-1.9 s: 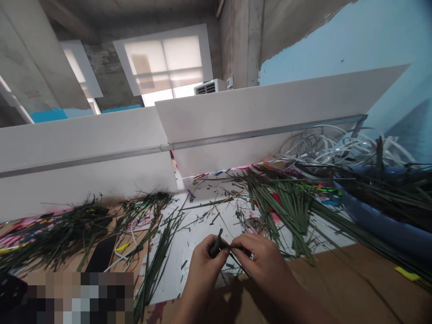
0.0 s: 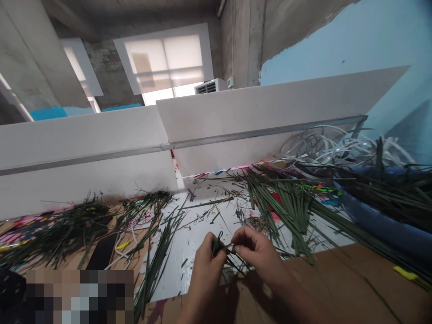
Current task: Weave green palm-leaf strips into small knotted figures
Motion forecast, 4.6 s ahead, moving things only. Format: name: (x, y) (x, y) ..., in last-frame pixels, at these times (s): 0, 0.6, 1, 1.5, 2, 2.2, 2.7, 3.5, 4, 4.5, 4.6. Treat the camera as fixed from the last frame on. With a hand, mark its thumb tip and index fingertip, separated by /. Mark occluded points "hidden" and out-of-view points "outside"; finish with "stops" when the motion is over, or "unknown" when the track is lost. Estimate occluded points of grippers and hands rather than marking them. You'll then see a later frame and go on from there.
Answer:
green woven palm-leaf figure: (219, 246) (219, 246) (221, 248) (219, 248) (211, 243) (207, 241) (215, 242) (219, 243) (210, 239) (227, 247) (228, 246)
left hand: (224, 250)/(219, 253) (228, 248)/(228, 249) (219, 255)/(220, 255) (218, 252)/(222, 250) (211, 245)/(215, 243) (209, 243)/(211, 239) (225, 243)/(222, 240) (228, 244)/(224, 242) (219, 232)/(218, 242) (238, 244)/(236, 254) (239, 244)/(236, 253)
right hand: (236, 248)/(234, 244) (235, 248)/(233, 240) (237, 245)/(234, 239) (237, 244)/(234, 237) (238, 249)/(233, 242) (239, 247)/(233, 240) (235, 241)/(229, 226) (235, 243)/(232, 246) (235, 242)/(232, 246) (236, 235)/(233, 237) (236, 235)/(234, 239)

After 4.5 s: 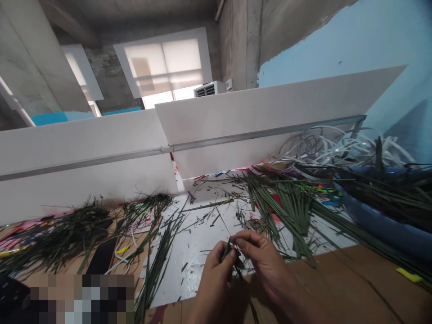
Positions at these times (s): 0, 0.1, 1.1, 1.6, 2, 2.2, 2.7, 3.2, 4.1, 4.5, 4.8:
green woven palm-leaf figure: (227, 250) (228, 249) (231, 248) (233, 247) (233, 248) (232, 248) (232, 251) (229, 253) (235, 251) (236, 257) (234, 258)
left hand: (238, 247)/(236, 257) (239, 248)/(236, 256) (232, 243)/(229, 246) (234, 245)/(231, 248) (234, 246)/(231, 249) (233, 249)/(232, 251) (231, 247)/(232, 250) (224, 238)/(221, 245) (196, 225)/(202, 231) (226, 242)/(228, 245) (235, 250)/(232, 243)
right hand: (236, 238)/(233, 240) (236, 238)/(235, 242) (235, 238)/(236, 231) (234, 238)/(236, 230) (234, 241)/(236, 230) (234, 243)/(234, 233) (234, 248)/(232, 244) (233, 245)/(235, 244) (238, 240)/(238, 237) (238, 244)/(236, 240) (234, 247)/(232, 244)

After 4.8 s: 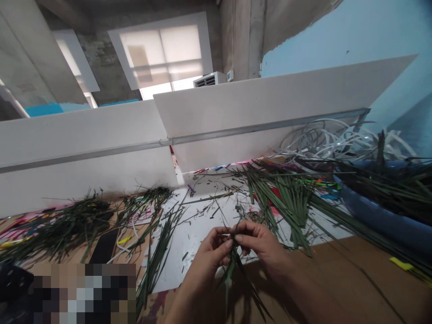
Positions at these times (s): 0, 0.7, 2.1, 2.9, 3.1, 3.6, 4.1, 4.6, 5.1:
green woven palm-leaf figure: (234, 248) (218, 239) (217, 233) (215, 233) (214, 235) (211, 234) (209, 234) stops
left hand: (234, 240)/(231, 234) (212, 225)/(207, 226) (216, 230)/(214, 228) (220, 235)/(216, 229) (224, 238)/(214, 232) (223, 236)/(214, 232) (220, 235)/(211, 231) (216, 232)/(208, 229) (215, 237)/(210, 229)
right hand: (234, 237)/(231, 234) (230, 239)/(229, 237) (231, 238)/(236, 245) (229, 239)/(234, 245) (228, 239)/(233, 247) (228, 242)/(233, 245) (230, 241)/(233, 244) (232, 239)/(235, 243) (235, 234)/(233, 233)

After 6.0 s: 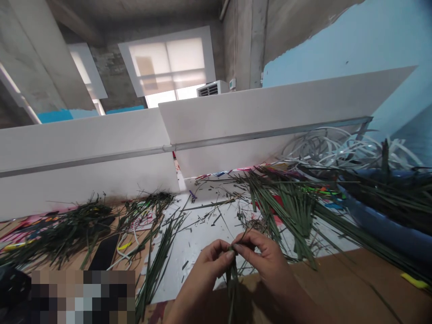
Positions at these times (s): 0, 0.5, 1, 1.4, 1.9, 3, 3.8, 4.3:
green woven palm-leaf figure: (232, 257) (234, 259) (222, 247) (218, 246) (221, 231) (215, 236) (222, 250) (212, 241)
left hand: (236, 251)/(234, 256) (243, 259)/(236, 263) (221, 238)/(220, 240) (212, 233)/(210, 238) (210, 230)/(213, 231) (221, 238)/(218, 244) (219, 243)/(226, 244) (212, 235)/(218, 232)
right hand: (236, 243)/(234, 250) (236, 241)/(238, 250) (234, 241)/(231, 245) (227, 256)/(235, 262) (235, 243)/(238, 248) (233, 247)/(232, 241) (240, 236)/(230, 233) (229, 304)/(218, 291)

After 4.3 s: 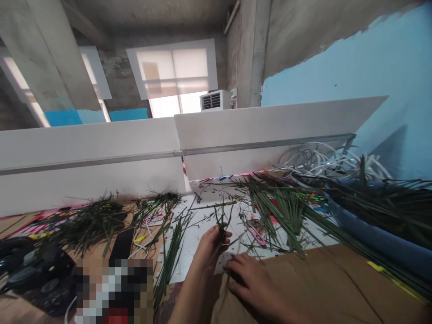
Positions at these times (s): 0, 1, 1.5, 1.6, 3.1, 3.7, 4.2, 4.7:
left hand: (223, 227)/(226, 226) (225, 224)/(227, 225) (231, 231)/(227, 235) stops
right hand: (236, 282)/(226, 273) (227, 219)/(229, 222) (227, 226)/(230, 228) (229, 225)/(229, 225) (231, 225)/(233, 228) (232, 223)/(232, 226) (230, 226)/(230, 227) (231, 226)/(228, 224)

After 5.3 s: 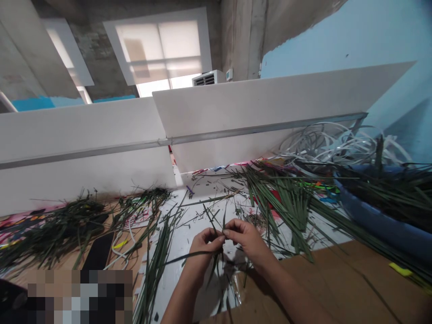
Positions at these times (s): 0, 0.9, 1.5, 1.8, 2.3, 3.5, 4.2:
right hand: (223, 232)/(226, 234) (226, 233)/(226, 234) (226, 234)/(227, 234) (225, 234)/(226, 235) (225, 234)/(226, 232) (223, 235)/(227, 235) (240, 217)/(241, 212)

